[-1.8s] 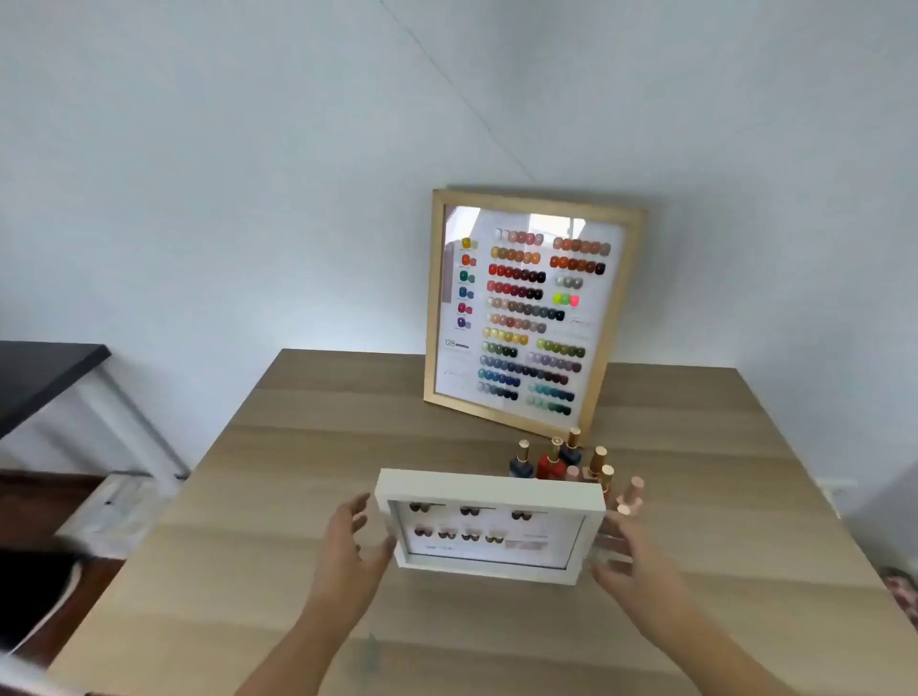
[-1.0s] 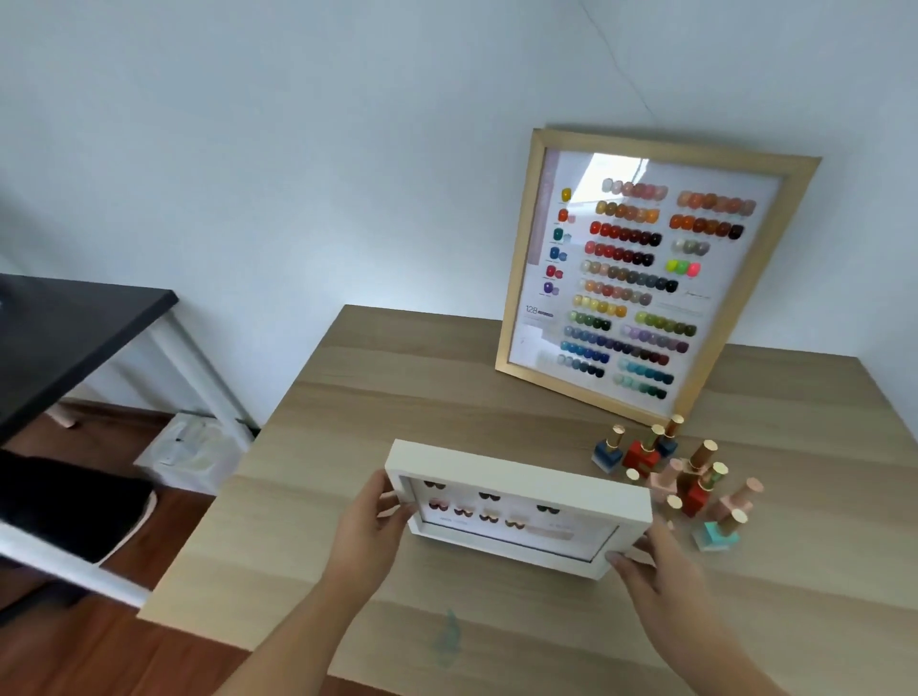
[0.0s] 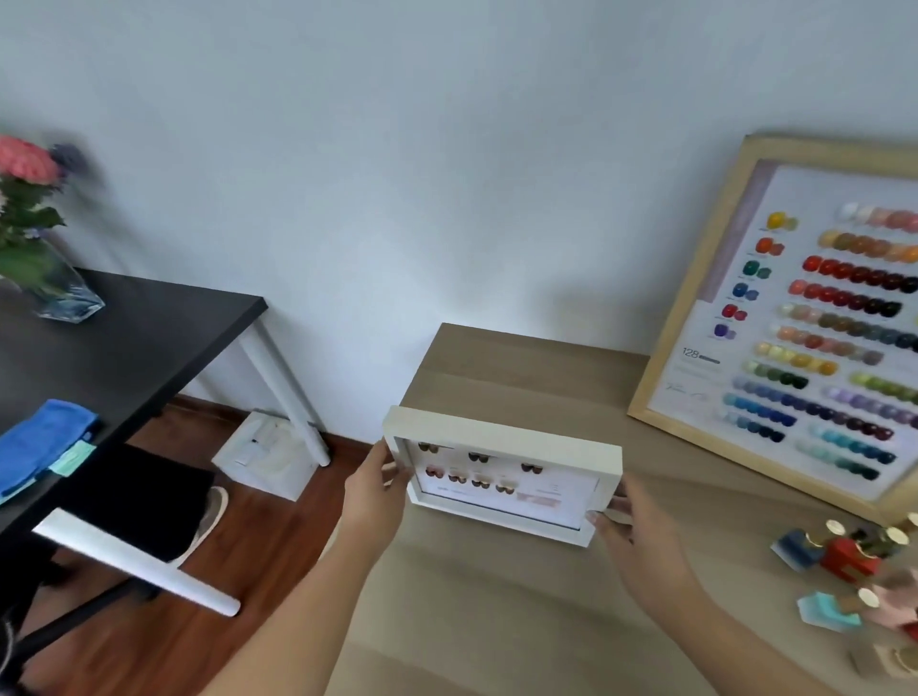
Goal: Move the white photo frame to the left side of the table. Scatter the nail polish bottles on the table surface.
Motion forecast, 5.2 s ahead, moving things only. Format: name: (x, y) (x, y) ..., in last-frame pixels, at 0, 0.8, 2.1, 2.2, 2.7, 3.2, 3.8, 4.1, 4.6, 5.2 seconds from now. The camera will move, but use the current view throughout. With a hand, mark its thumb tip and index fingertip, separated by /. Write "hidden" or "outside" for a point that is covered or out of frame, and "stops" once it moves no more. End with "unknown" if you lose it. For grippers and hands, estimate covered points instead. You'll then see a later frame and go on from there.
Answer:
beige nail polish bottle: (882, 662) (882, 662) outside outside outside outside stops
left hand: (405, 468)/(414, 443) (433, 552)/(410, 525) outside outside outside outside outside outside outside outside
right hand: (592, 513)/(595, 477) (659, 581)/(667, 530) outside outside outside outside outside outside outside outside

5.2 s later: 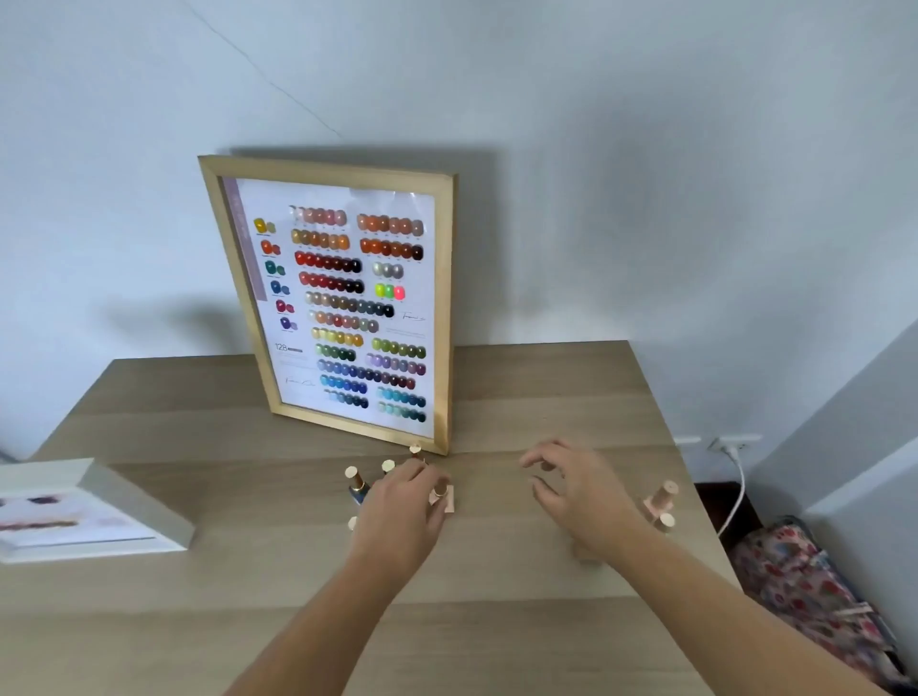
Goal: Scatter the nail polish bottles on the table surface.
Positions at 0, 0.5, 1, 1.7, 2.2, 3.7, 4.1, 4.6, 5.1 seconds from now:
beige nail polish bottle: (445, 497) (441, 497) (572, 444) (642, 469) stops
pink nail polish bottle: (409, 520) (411, 522) (510, 480) (578, 467) hidden hidden hidden (575, 461) (575, 461)
turquoise nail polish bottle: (353, 525) (353, 525) (353, 525) (353, 525) (353, 525) (503, 471) stops
dark blue nail polish bottle: (416, 453) (416, 453) (416, 453) (416, 453) hidden (541, 467) stops
dark blue nail polish bottle: (357, 488) (357, 488) (357, 488) (357, 488) (357, 488) (357, 488) (357, 488) (357, 488) (377, 501)
red nail polish bottle: (389, 468) (389, 468) (389, 468) (389, 468) (389, 468) (389, 468) (390, 478) (392, 490) (427, 500)
left hand: (441, 497)/(449, 481) (398, 503)/(407, 501) (498, 461)/(507, 460) (572, 448)/(585, 439) (460, 474)/(467, 460) (500, 457)/(503, 451) (448, 464)/(456, 447) (342, 492)/(353, 462) (367, 483)/(373, 476)
right hand: (529, 481)/(516, 467) (440, 482)/(428, 471) (587, 433)/(572, 424) (658, 452)/(643, 442) (527, 443)/(515, 433) (553, 449)/(537, 447) (511, 437)/(506, 427) (383, 482)/(375, 454) (432, 483)/(421, 474)

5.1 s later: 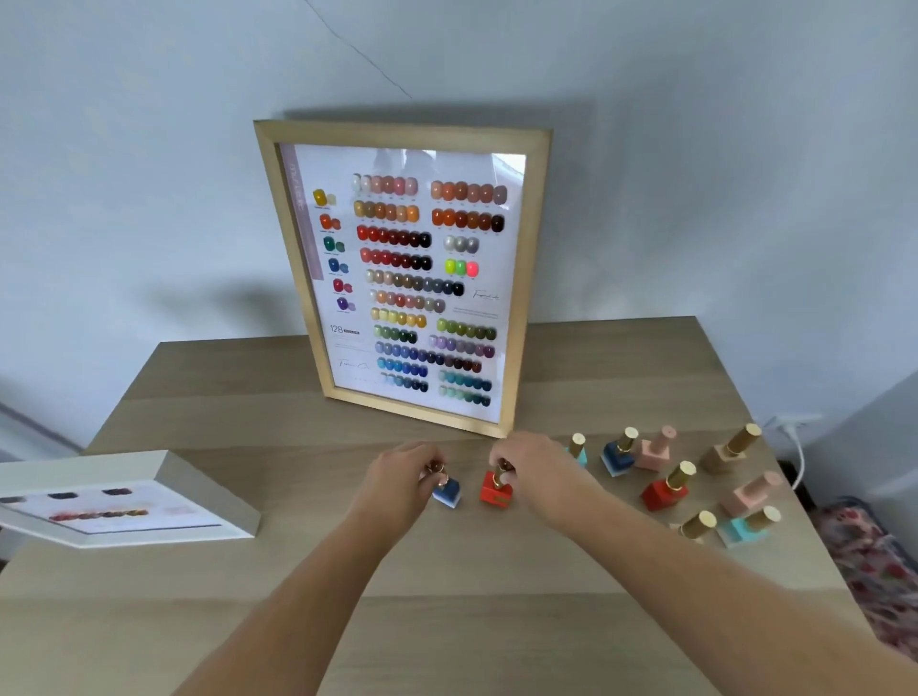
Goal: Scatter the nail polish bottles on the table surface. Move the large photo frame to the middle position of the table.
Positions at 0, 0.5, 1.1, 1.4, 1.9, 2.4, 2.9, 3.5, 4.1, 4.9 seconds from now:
large wooden frame with color chart: (409, 280) (409, 280) (409, 280) (409, 280) (409, 280) (409, 280) (417, 286) (420, 281) (423, 251) (421, 256)
dark blue nail polish bottle: (446, 489) (568, 498) (615, 490) stops
red nail polish bottle: (496, 488) (619, 537) (639, 537) stops
left hand: (438, 471)/(443, 465) (574, 478)/(570, 471) (624, 482)/(626, 464) (602, 472)/(609, 451) (477, 459)/(477, 439) (348, 372)/(318, 330) (323, 310)/(301, 284) (313, 313)/(312, 298) (327, 297)/(321, 282) (325, 306)/(318, 289)
right hand: (507, 472)/(493, 462) (634, 516)/(618, 503) (664, 529)/(644, 510) (682, 516)/(658, 493) (584, 460)/(570, 443) (502, 352)/(527, 317) (501, 341)/(520, 314) (507, 333)/(523, 308) (521, 283)/(531, 257) (515, 293)/(528, 260)

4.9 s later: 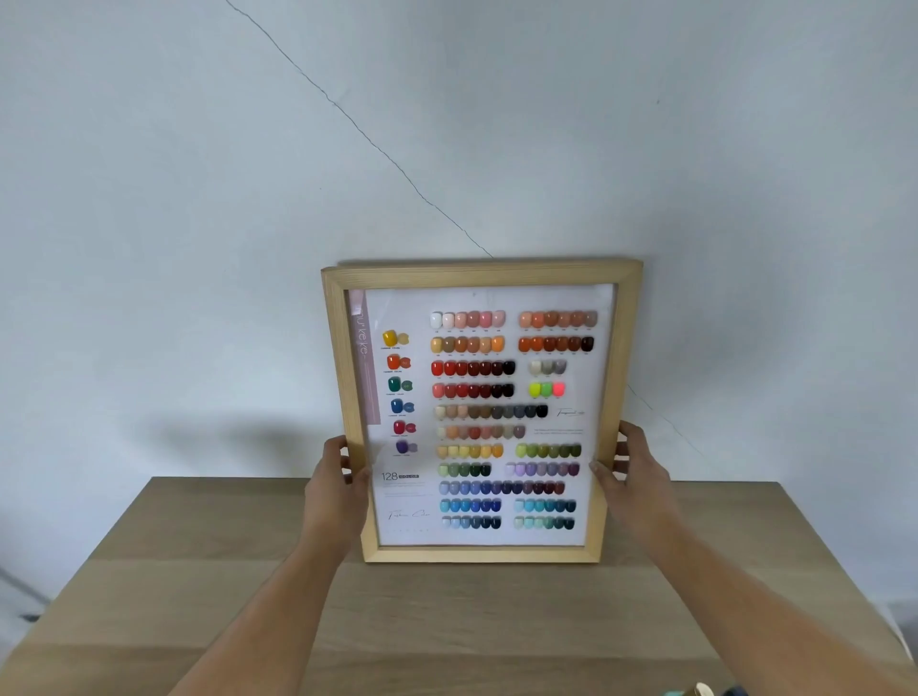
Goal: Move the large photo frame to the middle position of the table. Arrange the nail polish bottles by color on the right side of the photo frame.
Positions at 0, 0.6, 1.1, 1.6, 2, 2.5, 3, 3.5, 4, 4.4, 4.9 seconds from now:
large wooden frame with color chart: (482, 412) (483, 411) (482, 412) (452, 401) stops
beige nail polish bottle: outside outside outside outside outside outside outside (787, 516) (766, 482) stops
beige nail polish bottle: outside outside outside outside outside outside (913, 687) (819, 519) (788, 483) stops
left hand: (365, 464)/(358, 443) (372, 459)/(359, 438) (372, 459)/(344, 432) (543, 545)/(527, 489) outside/(802, 630) outside outside (795, 487)/(796, 486) (773, 456)/(774, 450) (776, 453)/(776, 446) (769, 483)/(767, 467)
right hand: (591, 462)/(605, 424) (588, 474)/(607, 434) (593, 473)/(614, 432) (757, 536)/(751, 505) outside outside outside (853, 504)/(832, 496) (806, 466)/(787, 453) (808, 465)/(792, 448) (837, 499)/(837, 485)

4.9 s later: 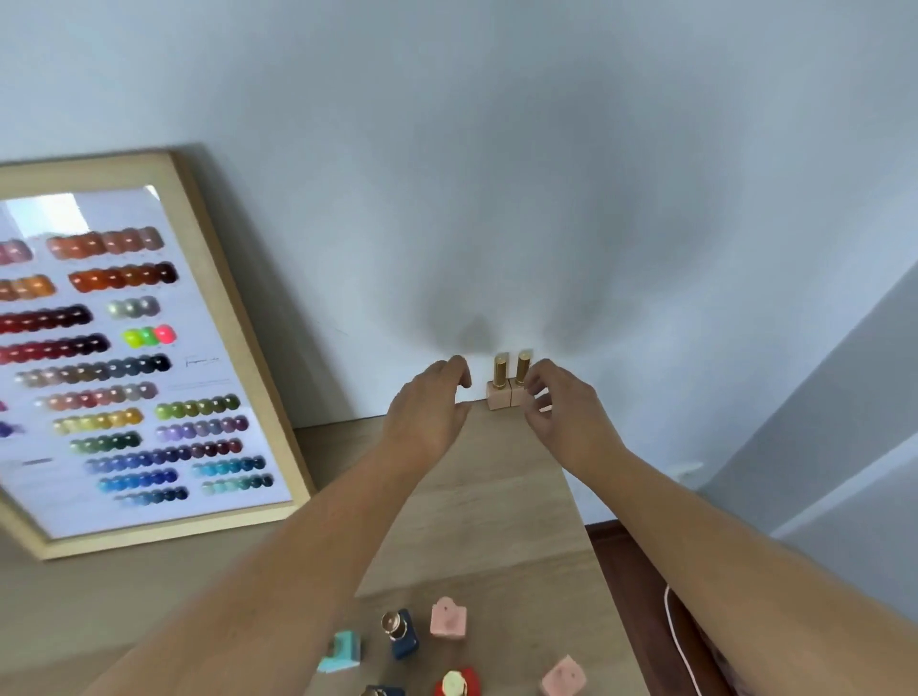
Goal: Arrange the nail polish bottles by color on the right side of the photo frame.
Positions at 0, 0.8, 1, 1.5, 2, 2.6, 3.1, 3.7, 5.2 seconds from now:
pink nail polish bottle: (564, 677) (564, 677) (564, 677) (564, 677) (564, 677) (564, 677) (564, 677) (564, 677) (529, 402)
pink nail polish bottle: (448, 619) (448, 619) (448, 619) (448, 619) (448, 619) (448, 619) (448, 619) (448, 619) (507, 403)
dark blue nail polish bottle: (400, 633) (399, 640) (404, 634) (449, 496) (470, 394) (477, 396) stops
dark blue nail polish bottle: hidden outside outside (401, 551) (443, 416) (457, 399) stops
left hand: (464, 399)/(463, 383) outside outside (390, 529)/(396, 513) (423, 395)/(434, 397) (445, 376)/(451, 375) (440, 379)/(443, 361) (456, 595)/(468, 562) (502, 378)/(510, 381)
right hand: (528, 405)/(524, 391) (404, 632)/(370, 616) (414, 618)/(386, 619) (446, 473)/(448, 470) (484, 367)/(469, 364) (481, 370)/(469, 363) (481, 365)/(473, 359) (544, 610)/(541, 600) (541, 380)/(535, 381)

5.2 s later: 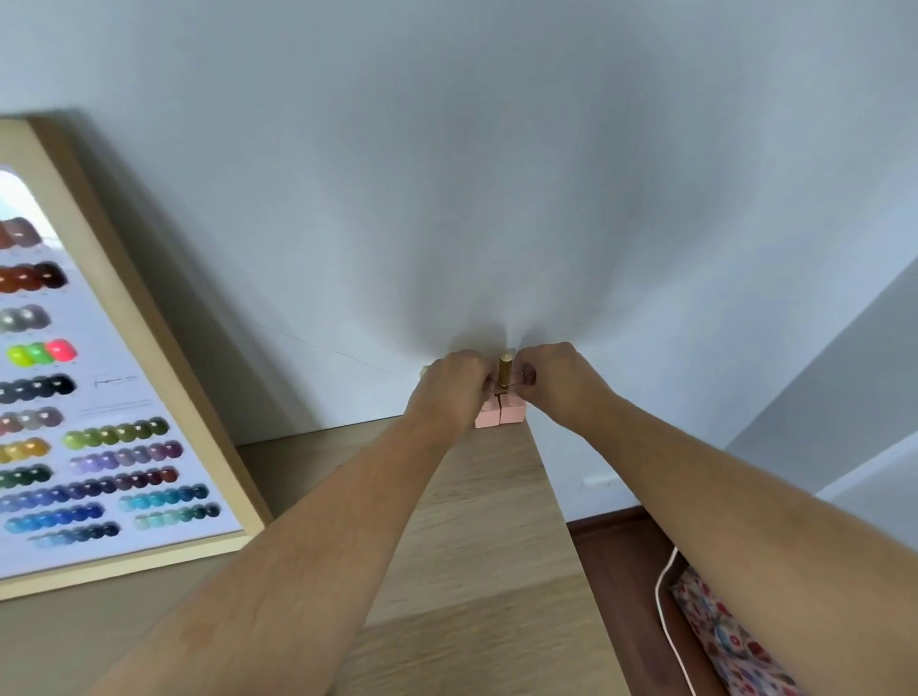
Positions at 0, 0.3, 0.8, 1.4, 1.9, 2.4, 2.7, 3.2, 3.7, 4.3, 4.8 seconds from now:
red nail polish bottle: outside outside outside outside outside outside outside (449, 504) (460, 421) (459, 418) (451, 437)
red nail polish bottle: outside outside outside outside outside outside outside (403, 526) (434, 427) (431, 423) (420, 438)
left hand: (480, 383)/(490, 386) (476, 382)/(486, 382) (481, 382)/(487, 381) (479, 377)/(482, 362) (349, 531)/(358, 525) outside outside (393, 505)/(398, 486) (422, 399)/(431, 390) (423, 394)/(431, 376) (381, 408)/(388, 390)
right hand: (524, 384)/(518, 385) (516, 386)/(509, 381) (518, 384)/(512, 377) (519, 385)/(526, 370) (457, 581)/(455, 574) outside outside (455, 483)/(446, 472) (469, 391)/(454, 384) (466, 387)/(448, 369) (490, 388)/(480, 386)

